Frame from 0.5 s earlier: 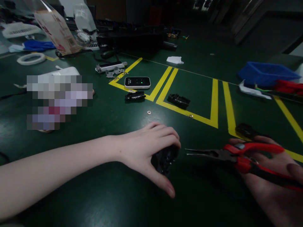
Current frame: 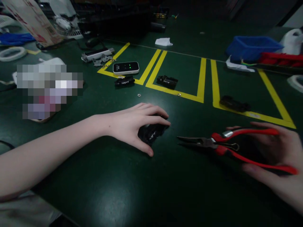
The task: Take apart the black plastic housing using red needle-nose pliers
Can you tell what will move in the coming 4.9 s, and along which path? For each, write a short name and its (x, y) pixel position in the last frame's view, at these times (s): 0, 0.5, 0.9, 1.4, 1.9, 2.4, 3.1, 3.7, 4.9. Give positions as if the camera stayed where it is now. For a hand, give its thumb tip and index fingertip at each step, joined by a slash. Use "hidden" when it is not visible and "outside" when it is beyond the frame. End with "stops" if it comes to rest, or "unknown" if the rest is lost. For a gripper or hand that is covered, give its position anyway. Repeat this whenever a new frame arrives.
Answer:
black plastic housing: (151, 132) (152, 127) (155, 126) (154, 128) (154, 128) (150, 132) stops
red needle-nose pliers: (213, 144) (215, 159) (210, 158) (208, 147) (189, 133) (185, 130) stops
left hand: (151, 154)/(170, 124) (151, 145)/(166, 111) (157, 138)/(162, 119) (157, 137)/(160, 122) (155, 137)/(157, 122) (154, 140)/(144, 129) stops
right hand: (237, 157)/(250, 122) (233, 169)/(238, 128) (230, 177)/(223, 139) (217, 161)/(214, 140) (188, 142)/(192, 119) (188, 137)/(187, 115) (185, 136)/(184, 115) (186, 136)/(184, 117) (187, 138)/(185, 119)

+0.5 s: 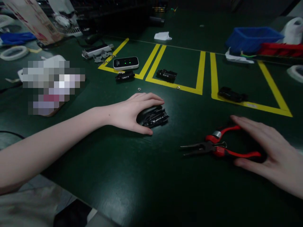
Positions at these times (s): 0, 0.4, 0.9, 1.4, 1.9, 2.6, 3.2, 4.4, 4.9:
red needle-nose pliers: (213, 147) (209, 145) (206, 135) (188, 122) (184, 120) (183, 119) (183, 120) stops
left hand: (152, 134)/(166, 103) (157, 128)/(162, 110) (158, 127)/(161, 113) (156, 128)/(157, 114) (155, 130)/(145, 121) (155, 129)/(145, 121) (155, 130)/(146, 120) (156, 130)/(145, 121) (156, 131)/(147, 121)
right hand: (231, 155)/(235, 116) (227, 161)/(221, 127) (214, 147)/(212, 129) (187, 131)/(190, 109) (187, 126)/(185, 105) (185, 125)/(183, 106) (185, 126)/(184, 107) (187, 127)/(184, 109) (186, 126)/(183, 111)

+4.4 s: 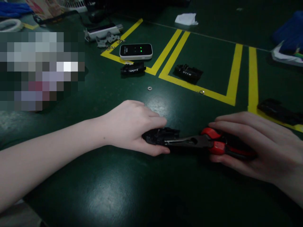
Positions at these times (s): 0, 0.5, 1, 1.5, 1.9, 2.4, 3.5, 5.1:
left hand: (167, 150)/(152, 133) (166, 151)/(154, 132) (165, 151)/(154, 132) (165, 151)/(154, 131) (164, 153)/(154, 134) (164, 151)/(154, 134) (165, 152)/(156, 133) (164, 152)/(153, 126)
right hand: (210, 152)/(209, 126) (208, 151)/(207, 129) (216, 151)/(211, 128) (213, 152)/(210, 128) (215, 155)/(211, 130) (211, 152)/(205, 130) (218, 152)/(210, 131) (214, 143)/(211, 123)

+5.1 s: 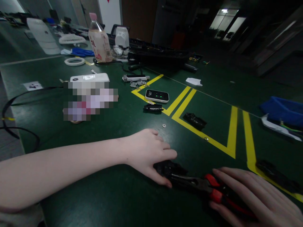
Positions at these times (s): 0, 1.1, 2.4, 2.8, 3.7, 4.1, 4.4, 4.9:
black plastic housing: (170, 170) (169, 166) (179, 168) (182, 172) (182, 174) (167, 169) (166, 158) (166, 161)
red needle-nose pliers: (208, 187) (211, 188) (209, 191) (222, 200) (222, 195) (216, 183) (211, 182) (212, 188)
left hand: (170, 189)/(162, 159) (173, 179)/(169, 157) (182, 180)/(174, 167) (197, 189)/(173, 178) (188, 164)/(185, 157) (171, 184)/(174, 163) (171, 168)/(174, 156) (170, 171)/(175, 157)
right hand: (216, 192)/(212, 171) (217, 190)/(221, 172) (226, 202)/(218, 174) (266, 214)/(243, 185) (225, 201)/(253, 174) (227, 202)/(233, 170) (225, 204)/(225, 171) (227, 207)/(223, 174)

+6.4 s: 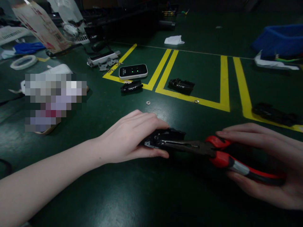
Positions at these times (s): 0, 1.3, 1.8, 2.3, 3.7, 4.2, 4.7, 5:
black plastic housing: (162, 139) (162, 135) (161, 136) (161, 136) (161, 132) (158, 136) stops
red needle-nose pliers: (211, 150) (198, 145) (198, 146) (197, 145) hidden hidden (208, 137) (210, 132)
left hand: (170, 156)/(169, 129) (160, 158)/(162, 133) unknown
right hand: (228, 164)/(220, 137) (218, 162)/(212, 137) (217, 160)/(210, 138) (218, 159)/(210, 136) unknown

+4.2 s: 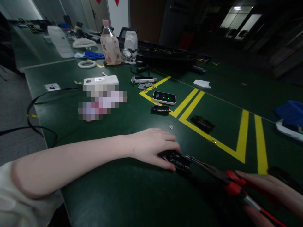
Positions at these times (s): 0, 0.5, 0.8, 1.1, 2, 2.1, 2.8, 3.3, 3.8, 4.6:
black plastic housing: (174, 160) (173, 161) (173, 161) (172, 160) (178, 172) (178, 172) (178, 172) (178, 172) (176, 173) (176, 166)
red needle-nose pliers: hidden (220, 180) (223, 176) (240, 168) (220, 167) (218, 167) (216, 176) (219, 175) (238, 178) (233, 186)
left hand: (176, 170)/(178, 154) (173, 171)/(178, 156) (170, 170)/(178, 155) (166, 179)/(171, 155) (191, 170)/(192, 150) (189, 164)/(194, 145) (185, 160)/(198, 157) (183, 156)/(202, 154) (166, 169)/(201, 163) (178, 173)/(189, 164)

